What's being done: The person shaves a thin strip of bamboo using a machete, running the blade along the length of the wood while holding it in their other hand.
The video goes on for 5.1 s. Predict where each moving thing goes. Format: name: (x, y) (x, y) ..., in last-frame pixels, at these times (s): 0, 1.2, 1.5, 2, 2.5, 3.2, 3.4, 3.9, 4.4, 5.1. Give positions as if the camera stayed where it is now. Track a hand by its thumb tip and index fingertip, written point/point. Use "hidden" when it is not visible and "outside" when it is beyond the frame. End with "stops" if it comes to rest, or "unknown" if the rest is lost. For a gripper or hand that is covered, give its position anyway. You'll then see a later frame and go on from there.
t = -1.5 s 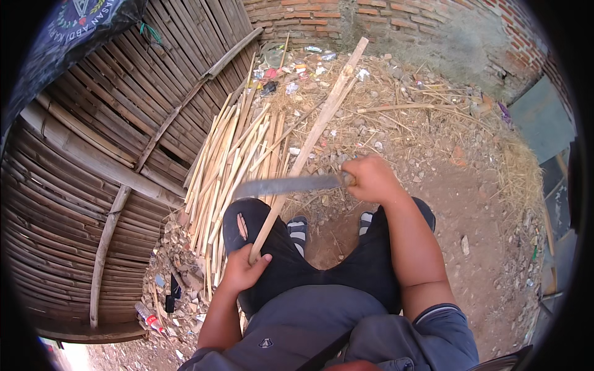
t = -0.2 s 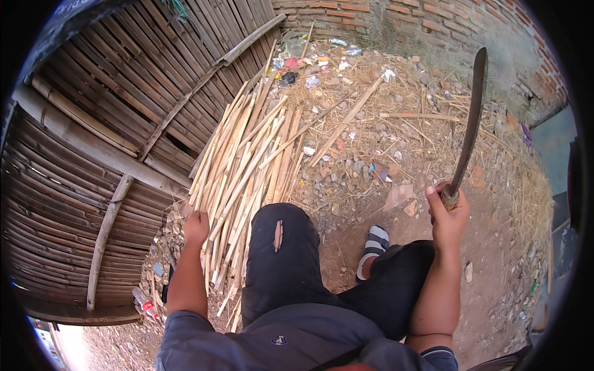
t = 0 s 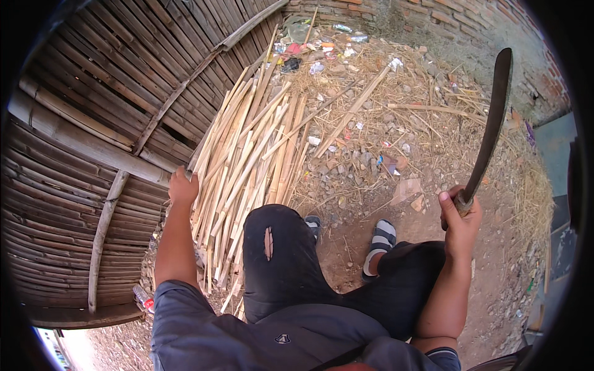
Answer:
machete with wooden handle: (491, 134) (497, 158) (495, 157) (483, 151) (432, 115) (315, 227) (328, 197) (320, 191) (319, 228) (354, 170)
bamboo strip with dark stain: (308, 119) (308, 111) (312, 113) (298, 160) (288, 173) (389, 257) (401, 274) (424, 197) (425, 242) (418, 224)
left hand: (194, 175)/(183, 167) (280, 169)/(273, 164) (271, 176)/(273, 173) (260, 229)/(252, 231) (247, 212)/(246, 224) (246, 290)/(248, 294) (243, 288)/(247, 293) (252, 289)/(245, 295) (247, 281)/(245, 289) (248, 275)/(246, 283)
right hand: (441, 194)/(448, 198) (442, 210)/(449, 212) (442, 209)/(449, 212) (428, 212)/(435, 213) (396, 184)/(403, 186) (364, 240)/(373, 225) (377, 214)/(385, 199) (374, 211)/(378, 197) (374, 238)/(379, 224) (399, 199)/(405, 186)

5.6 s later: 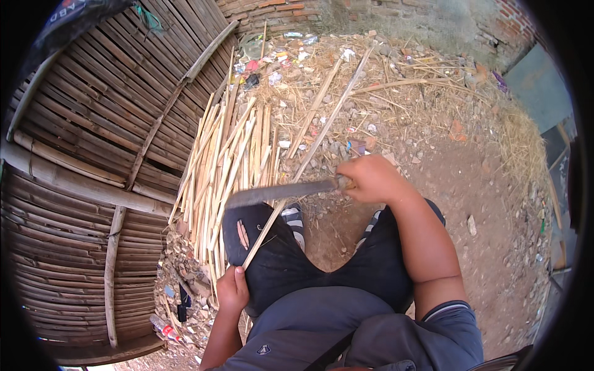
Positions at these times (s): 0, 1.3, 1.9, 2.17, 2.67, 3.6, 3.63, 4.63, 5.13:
machete with wooden handle: (291, 190) (294, 167) (297, 161) (283, 199) (282, 203) (303, 156) (299, 164) (303, 158) (309, 140)
bamboo strip with dark stain: (308, 158) (306, 159) (304, 158) (306, 160) (307, 163) (303, 171) (303, 172) (315, 169) (306, 164)
left hand: (240, 267)/(239, 279) (237, 266)/(240, 278) (245, 266)/(237, 278) (245, 267)/(237, 279) (245, 269)/(237, 282) (242, 281)/(235, 293) (242, 282)/(235, 293) (239, 280)/(238, 291) (242, 281)/(240, 291)
right hand: (346, 190)/(346, 180) (339, 182)/(350, 168) (348, 175)/(353, 164) (340, 192)/(342, 180) (340, 197)/(340, 184) (349, 175)/(357, 163) (346, 181)/(355, 169) (354, 178)/(359, 166) (353, 172)/(358, 158)

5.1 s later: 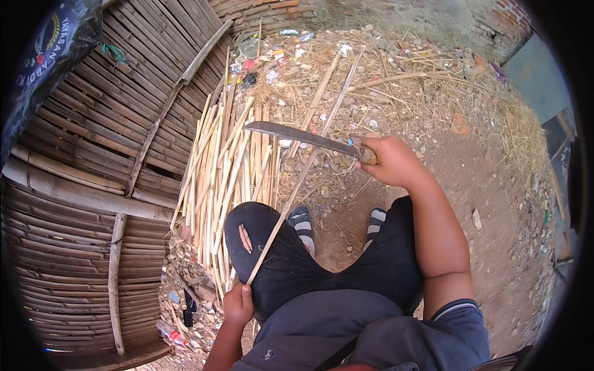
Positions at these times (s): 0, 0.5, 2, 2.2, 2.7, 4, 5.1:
machete with wooden handle: (312, 138) (308, 144) (288, 217) (311, 142) (290, 195) (295, 196) (290, 170)
bamboo strip with dark stain: (309, 162) (313, 160) (315, 163) (314, 165) (313, 163) (351, 173) (298, 167)
left hand: (248, 285)/(246, 294) (249, 283)/(246, 295) (252, 285)/(247, 297) (252, 284)/(247, 296) (253, 285)/(247, 296) (252, 304)/(246, 312) (259, 296)/(254, 307)
right hand: (359, 170)/(364, 155) (354, 175)/(361, 163) (347, 204)/(341, 193) (359, 172)/(358, 160) (347, 193)/(346, 180) (361, 192)/(352, 175) (359, 174)/(356, 161)

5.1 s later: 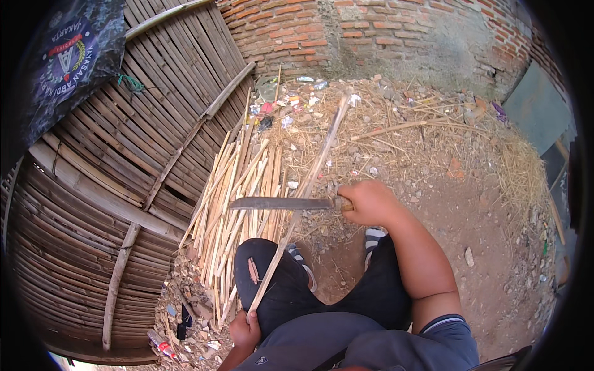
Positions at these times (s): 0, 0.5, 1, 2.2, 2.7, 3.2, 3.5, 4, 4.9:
machete with wooden handle: (292, 204) (306, 179) (305, 180) (297, 222) (297, 226) (294, 230) (302, 186) (313, 166) (308, 185)
bamboo strip with dark stain: (301, 204) (303, 197) (309, 195) (302, 189) (302, 191) (302, 192) (307, 192) (308, 192) (303, 193)
right hand: (348, 210)/(346, 199) (359, 192)/(356, 183) (359, 198)/(358, 185) (354, 208)/(352, 199) (353, 212)/(352, 202) (351, 213)/(349, 203) (353, 196)/(356, 187) (356, 189)/(363, 180) (356, 200)/(357, 188)

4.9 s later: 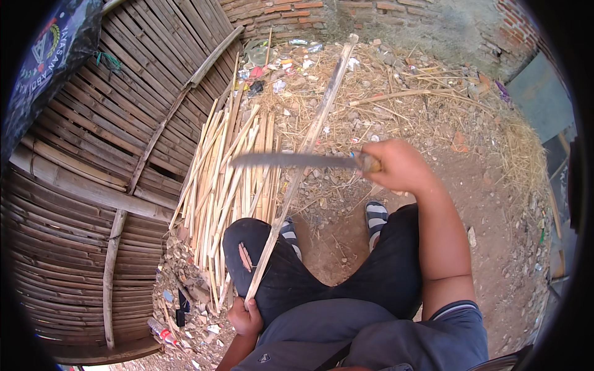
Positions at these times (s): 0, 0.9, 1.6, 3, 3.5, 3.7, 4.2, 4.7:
machete with wooden handle: (308, 160) (293, 225) (299, 186) (302, 174) (310, 146) (290, 215) (286, 204) (290, 190)
right hand: (366, 179)/(367, 165) (356, 199)/(357, 189) (359, 186)/(361, 174) (364, 178)/(367, 167) (366, 171)/(374, 159) (348, 197)/(353, 184) (350, 190)/(354, 180) (355, 190)/(358, 179)

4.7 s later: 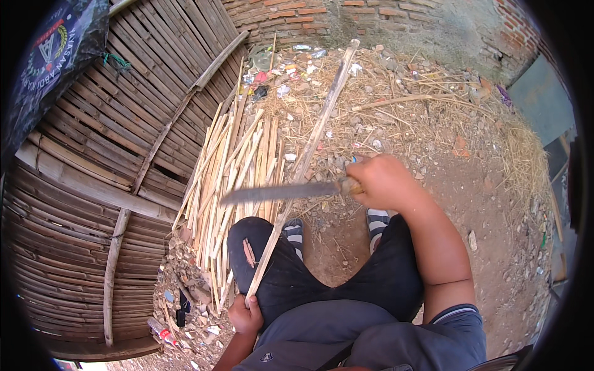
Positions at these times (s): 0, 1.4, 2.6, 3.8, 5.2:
machete with wooden handle: (293, 191) (310, 159) (313, 155) (300, 195) (326, 128)
right hand: (356, 192)/(359, 181) (364, 178)/(368, 167) (371, 172)/(375, 163) (363, 189)/(363, 177) (379, 160)/(383, 153)

